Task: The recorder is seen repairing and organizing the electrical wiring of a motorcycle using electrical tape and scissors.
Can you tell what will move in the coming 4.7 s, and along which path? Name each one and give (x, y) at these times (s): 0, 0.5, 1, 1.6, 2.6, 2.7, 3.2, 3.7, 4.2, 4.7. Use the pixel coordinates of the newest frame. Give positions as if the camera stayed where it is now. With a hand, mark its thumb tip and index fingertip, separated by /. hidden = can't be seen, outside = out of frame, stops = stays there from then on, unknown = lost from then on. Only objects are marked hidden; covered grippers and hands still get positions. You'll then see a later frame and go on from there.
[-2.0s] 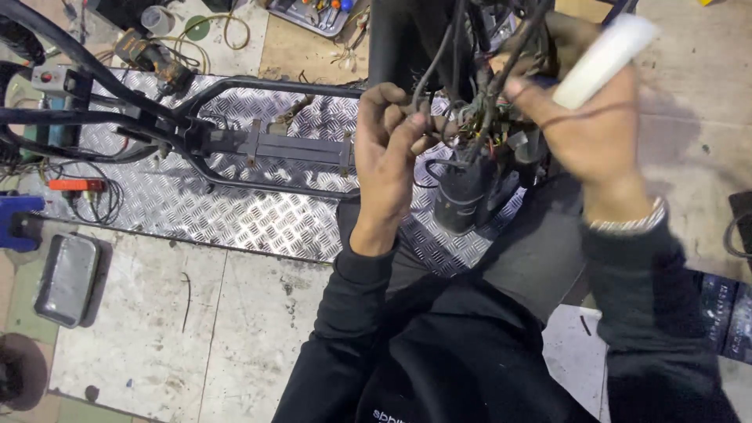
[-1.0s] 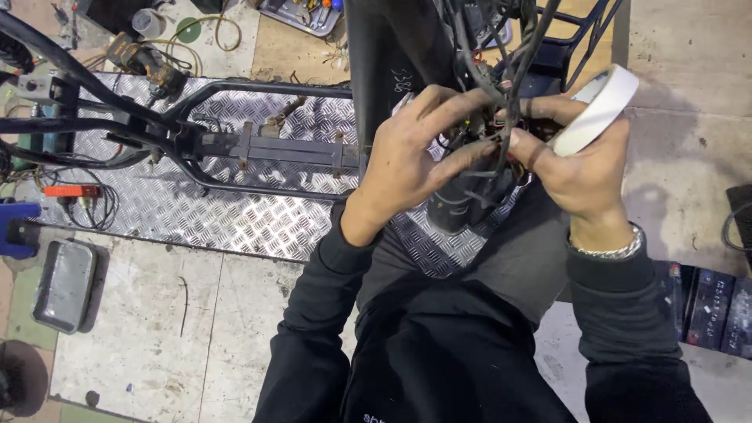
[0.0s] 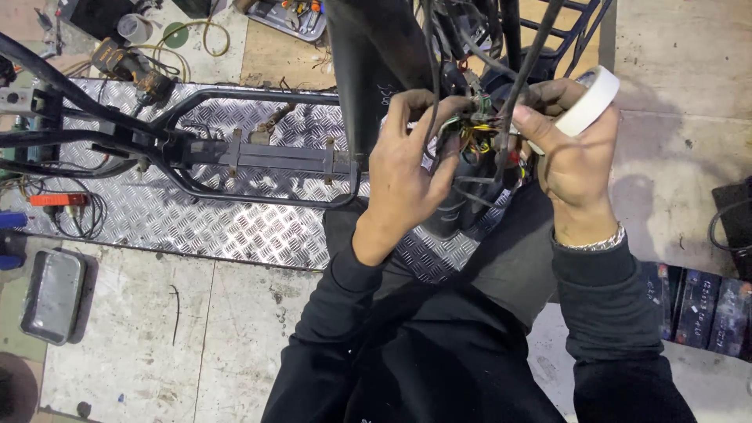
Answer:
white tape roll: (584, 105) (579, 107) (570, 119) (569, 149) (561, 167) (576, 163) (571, 157) (542, 111) (568, 172) (554, 178)
bundle of colored electrical wires: (479, 129) (478, 136) (470, 154) (472, 165) (473, 165) (483, 164) (472, 152) (476, 153) stops
left hand: (454, 145)/(457, 101) (459, 142)/(450, 114) (446, 169)/(440, 145) (456, 175)/(448, 149) (458, 162)/(454, 146) (449, 164)/(445, 152) (454, 128)/(450, 106) (460, 128)/(458, 119) (424, 164)/(379, 162) (470, 168)/(468, 139)
right hand: (518, 110)/(526, 99) (506, 124)/(517, 110) (504, 130)/(510, 117) (498, 163)/(508, 150) (520, 138)/(520, 140) (547, 126)/(538, 132) (516, 166)/(512, 150) (485, 141)/(491, 111) (491, 178)/(508, 171) (480, 179)/(493, 153)

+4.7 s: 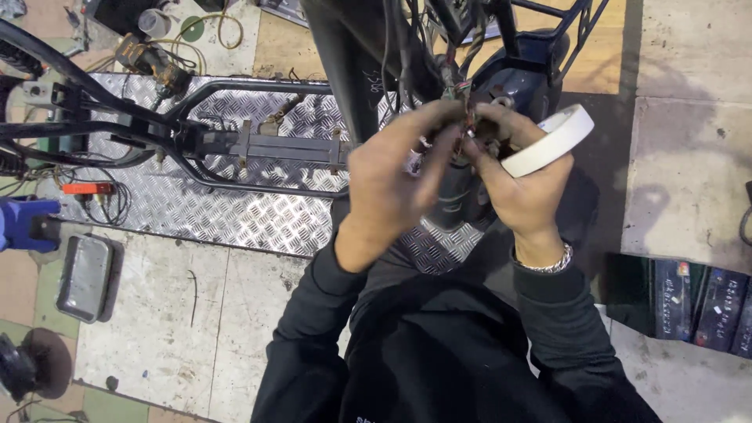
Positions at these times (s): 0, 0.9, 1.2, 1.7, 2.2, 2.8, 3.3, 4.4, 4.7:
white tape roll: (549, 141) (530, 161) (520, 162) (534, 140) (523, 172) (503, 193) (512, 191) (513, 154) (517, 152)
bundle of colored electrical wires: (465, 123) (447, 128) (442, 129) (441, 135) (446, 142) (441, 143) (441, 148) (438, 142) (435, 141)
left hand: (454, 136)/(449, 105) (424, 159)/(386, 149) (421, 158)/(374, 153) (410, 165)/(370, 149) (423, 172)/(430, 146) (411, 166)/(412, 142) (397, 177)/(389, 148) (415, 138)/(390, 135) (424, 168)/(411, 150)
right hand: (469, 145)/(481, 116) (445, 147)/(454, 146) (445, 150)/(451, 145) (455, 141)/(473, 140) (453, 168)/(467, 158) (431, 180)/(433, 167) (437, 183)/(442, 170) (440, 165)/(460, 155) (444, 162)/(465, 153)

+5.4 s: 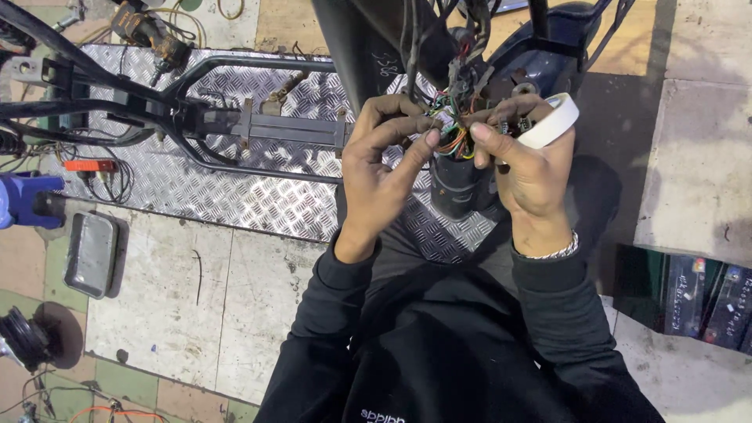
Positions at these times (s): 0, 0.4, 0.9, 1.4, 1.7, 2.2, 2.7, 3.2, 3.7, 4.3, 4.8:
white tape roll: (548, 121) (549, 121) (546, 137) (549, 135) (593, 108) (583, 104) (570, 122) (553, 144) (546, 143) (542, 144) (535, 155)
bundle of colored electrical wires: (454, 126) (454, 123) (457, 117) (461, 117) (478, 117) (484, 116) (471, 110) (462, 120) (456, 124) stops
left hand: (437, 137)/(432, 123) (438, 137)/(433, 118) (448, 144)/(438, 122) (451, 137)/(444, 118) (455, 134)/(463, 100) (452, 132)/(443, 105) (459, 143)/(453, 125) (454, 143)/(449, 131) (442, 151)/(430, 155) (438, 164)/(428, 143) (448, 147)/(441, 132)
right hand: (480, 127)/(497, 109) (477, 129)/(498, 113) (455, 141)/(479, 131) (461, 147)/(485, 128) (495, 109)/(532, 81) (520, 105)/(542, 88) (478, 137)/(504, 123) (466, 156)/(477, 142) (456, 153)/(469, 137) (455, 152)/(467, 138) (456, 155)/(467, 144)

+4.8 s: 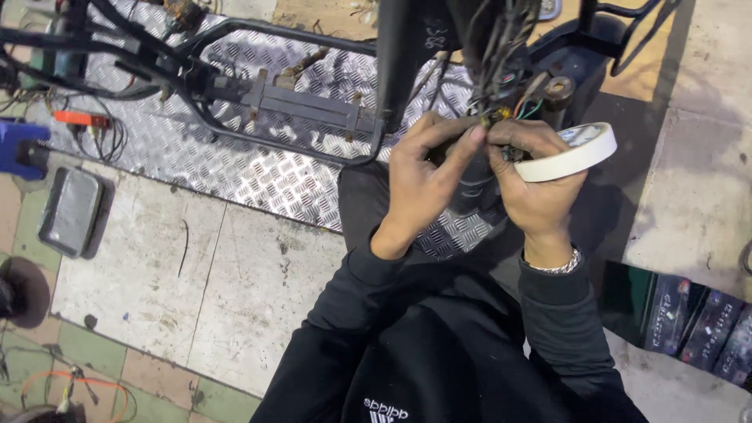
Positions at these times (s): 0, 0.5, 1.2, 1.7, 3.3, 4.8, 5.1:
white tape roll: (568, 153) (557, 161) (414, 219) (278, 22) hidden hidden hidden
scissors with orange and yellow handles: hidden hidden hidden hidden outside (454, 235) (439, 208)
bundle of colored electrical wires: (496, 114) (514, 114) (460, 93) stops
thin black electrical tape roll: hidden hidden hidden hidden (325, 8) (414, 194) (414, 194)
left hand: (480, 134)/(475, 117) (483, 140)/(477, 130) (264, 114)/(266, 99) outside outside (416, 148)/(411, 143) (461, 38)/outside
right hand: (484, 143)/(499, 134) (497, 151)/(503, 139) (351, 196)/(361, 169) (247, 43)/(272, 62) unknown

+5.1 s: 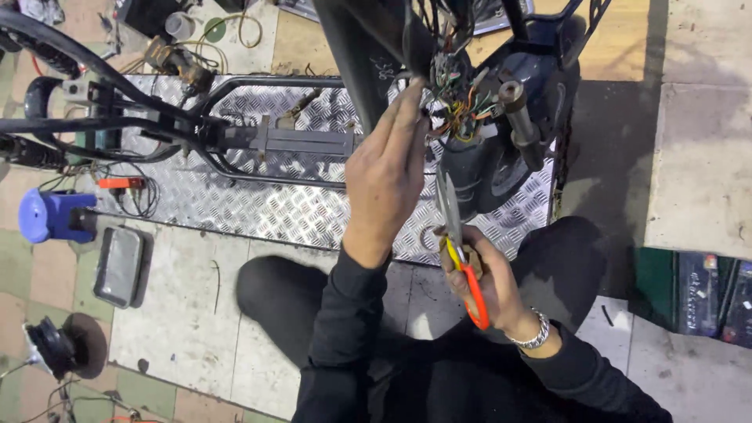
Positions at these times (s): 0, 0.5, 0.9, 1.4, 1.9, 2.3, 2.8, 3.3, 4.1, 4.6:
scissors with orange and yellow handles: (459, 253) (455, 204) (459, 177) (458, 176) (512, 142) (503, 92) (488, 104) (488, 118) (514, 153) (461, 237)
bundle of colored electrical wires: (458, 115) (469, 98) (471, 99) (471, 98) (462, 94) (453, 88) (445, 108) (441, 111) (429, 134) (453, 124)
left hand: (425, 122)/(417, 82) (450, 92)/(467, 61) (447, 98)/(451, 75) (444, 91)/(453, 72) (447, 93)/(443, 83) (444, 87)/(440, 77) (444, 111)/(446, 107) (440, 105)/(435, 116) (405, 80)/(408, 87) (413, 120)/(409, 110)
right hand: (445, 274)/(441, 235) (423, 228)/(419, 195) (418, 194)/(414, 179) (407, 186)/(407, 185) (433, 155)/(487, 118) (453, 109)/(487, 68) (442, 132)/(462, 83) (442, 137)/(463, 100) (461, 157)/(489, 132) (437, 241)/(454, 214)

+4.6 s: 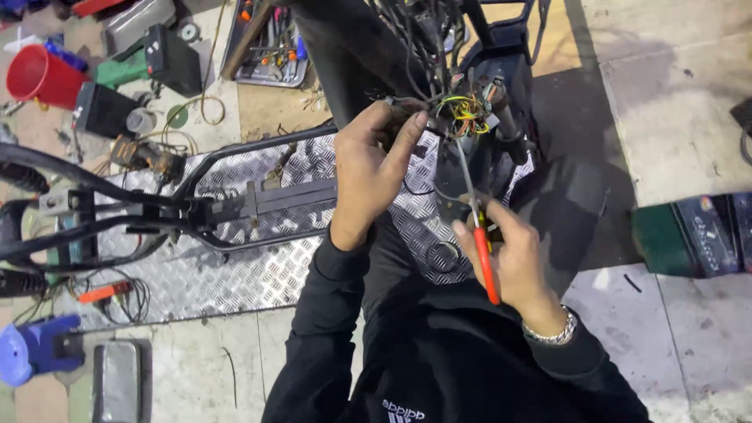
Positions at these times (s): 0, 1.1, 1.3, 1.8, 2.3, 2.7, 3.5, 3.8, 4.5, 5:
scissors with orange and yellow handles: (477, 219) (477, 189) (480, 223) (510, 241) (553, 230) (546, 108) (546, 108) hidden hidden hidden
bundle of colored electrical wires: (458, 115) (455, 108) (457, 109) (481, 84) (474, 93) (475, 97) (475, 82) (469, 85) (463, 97) (473, 86)
left hand: (423, 117)/(417, 111) (413, 132)/(410, 119) (390, 143)/(365, 127) (477, 109)/(463, 90) (446, 115)/(438, 103) (454, 125)/(446, 111) (450, 110)/(449, 87) (448, 100)/(446, 82) (439, 102)/(435, 91) (461, 115)/(444, 87)
right hand: (457, 224)/(467, 199) (461, 187)/(479, 186) (464, 227)/(477, 213) (510, 245)/(513, 241) (555, 225)/(557, 223) (527, 132)/(532, 106) (492, 119)/(500, 100) (474, 105)/(488, 67) (492, 110)/(495, 101) (471, 103)/(473, 86)

